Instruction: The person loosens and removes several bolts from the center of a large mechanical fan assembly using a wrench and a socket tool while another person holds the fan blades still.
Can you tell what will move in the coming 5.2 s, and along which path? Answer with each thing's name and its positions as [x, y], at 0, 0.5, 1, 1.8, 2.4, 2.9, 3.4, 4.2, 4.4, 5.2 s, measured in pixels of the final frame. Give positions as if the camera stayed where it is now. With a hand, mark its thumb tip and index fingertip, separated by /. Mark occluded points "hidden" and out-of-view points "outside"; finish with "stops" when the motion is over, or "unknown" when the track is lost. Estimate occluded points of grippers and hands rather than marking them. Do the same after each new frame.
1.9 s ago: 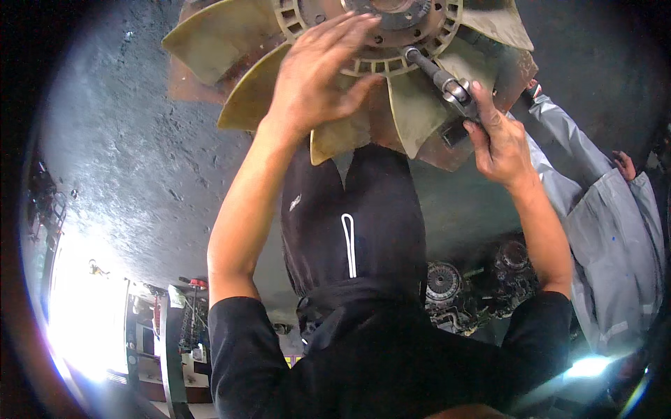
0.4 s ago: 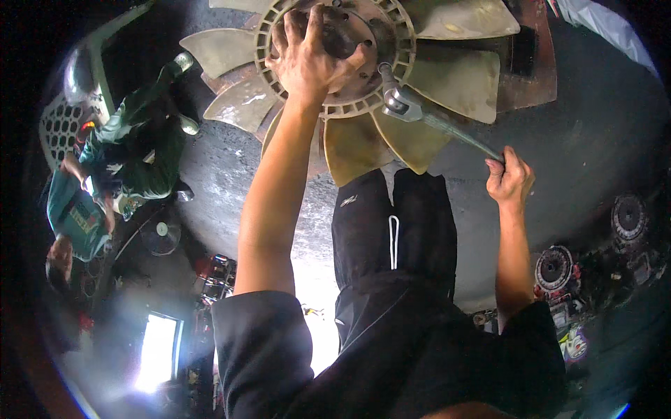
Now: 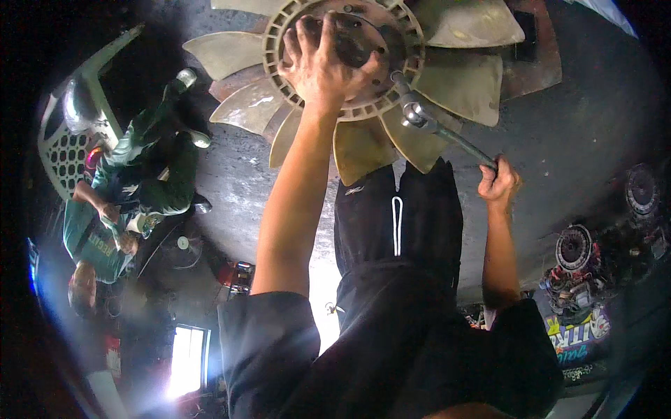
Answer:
long steel socket wrench with extension: [442, 130] [442, 117] [422, 161] [428, 172] [434, 108] [445, 137] [407, 140] [417, 126] [452, 171] [415, 375]
left hand: [373, 57]/[331, 14] [386, 5]/outside outside [356, 1]/outside outside [307, 60]/[280, 50] [426, 154]/[417, 143] [453, 180]/[470, 166] [476, 217]/[491, 220] [448, 302]/[364, 314]
right hand: [482, 160]/[495, 159] [488, 153]/[500, 150] [475, 170]/[491, 163] [466, 183]/[481, 179] [411, 98]/[421, 90] [434, 134]/[446, 130] [392, 133]/[403, 127] [369, 140]/[382, 127] [432, 182]/[445, 143] outside

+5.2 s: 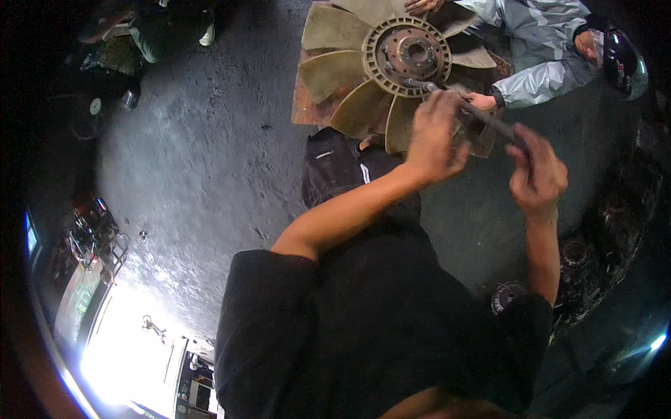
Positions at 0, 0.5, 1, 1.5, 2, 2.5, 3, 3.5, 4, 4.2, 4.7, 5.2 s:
long steel socket wrench with extension: [482, 116] [489, 84] [461, 81] [452, 82] [442, 84] [459, 86] [451, 90] [470, 92] [456, 86] [454, 88] [451, 99] [464, 93]
left hand: [460, 137]/[449, 90] [511, 104]/[507, 86] [524, 121]/[521, 103] [516, 118]/[513, 91] [500, 111]/[492, 84] [516, 105]/[511, 87] [505, 116]/[505, 95] [517, 125]/[520, 110] [505, 115]/[511, 106] [502, 109]/[501, 87] [493, 127]/[496, 113] [497, 108]/[497, 99]
right hand: [513, 142]/[518, 128] [540, 100]/[539, 80] [544, 105]/[549, 92] [538, 107]/[544, 95] [520, 101]/[536, 101] [553, 110]/[556, 103] [524, 116]/[529, 101] [540, 138]/[547, 114] [543, 122]/[530, 78] [539, 116]/[537, 75] [518, 140]/[525, 99] [547, 134]/[546, 96]

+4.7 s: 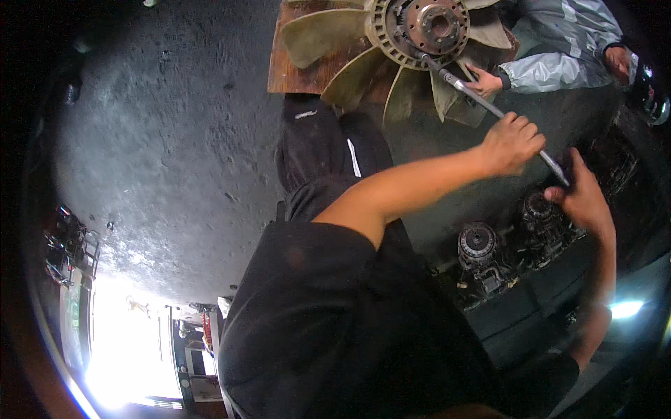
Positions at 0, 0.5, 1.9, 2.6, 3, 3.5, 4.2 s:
long steel socket wrench with extension: [495, 111] [506, 104] [448, 94] [407, 97] [394, 99] [379, 106] [445, 102]
left hand: [528, 156]/[536, 144] [536, 134]/[539, 127] [466, 125]/[468, 120] [469, 59]/[485, 35] [433, 34]/[461, 31] [437, 28]/[455, 23] [440, 36]/[467, 24]
right hand: [552, 189]/[569, 147] [573, 184]/[586, 148] [468, 145]/[473, 144] [432, 131]/[431, 137] [417, 131]/[419, 141] [402, 133]/[401, 143] [429, 71]/[437, 67]

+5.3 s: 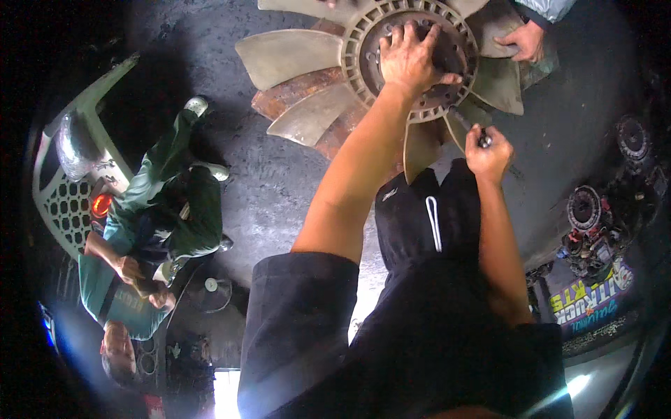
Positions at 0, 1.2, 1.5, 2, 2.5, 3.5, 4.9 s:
long steel socket wrench with extension: [482, 139] [533, 161] [540, 163] [442, 102] [433, 81] [530, 61] outside
left hand: [457, 83]/[437, 26] [519, 169]/[511, 147] [519, 155]/[501, 163] [362, 35]/[363, 44] [378, 21]/[375, 34] [537, 93]/[528, 52] unknown
right hand: [472, 122]/[480, 136] [530, 172]/[531, 156] [553, 201]/[551, 176] [560, 162]/[560, 140] [535, 160]/[537, 138] [627, 175]/[624, 137] unknown

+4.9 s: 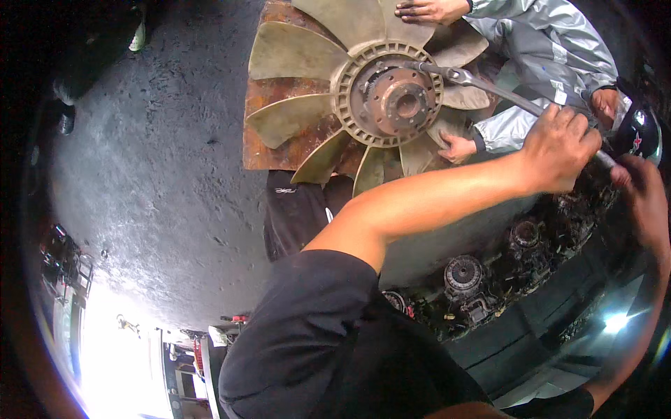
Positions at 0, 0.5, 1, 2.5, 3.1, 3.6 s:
long steel socket wrench with extension: [524, 104] [533, 97] [527, 102] [519, 85] [537, 87] [513, 82]
left hand: [583, 160]/[589, 138] [579, 153]/[577, 138] [592, 161]/[593, 139] [574, 143]/[589, 123] [593, 124]/[611, 110] [559, 115]/[561, 105]

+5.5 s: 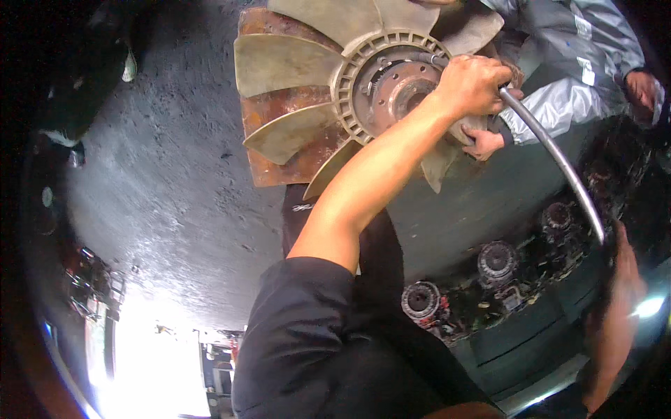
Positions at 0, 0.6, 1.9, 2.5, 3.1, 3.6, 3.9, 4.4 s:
long steel socket wrench with extension: [529, 120] [413, 112] [377, 90] [407, 105] [397, 103] [374, 74] [336, 66] [328, 50]
left hand: [506, 96]/[494, 82] [391, 90]/[382, 69] [356, 110]/[341, 131] [355, 122]/[326, 151] [331, 89]/[294, 112] [317, 45]/[264, 60] [294, 38]/[241, 48] [293, 16]/[236, 19]
right hand: [598, 256]/[610, 210] [362, 188]/[364, 178] [402, 83]/[453, 95] [413, 76]/[454, 98] [416, 86]/[448, 109] [394, 89]/[441, 92] [398, 81]/[440, 84] [392, 83]/[432, 78]

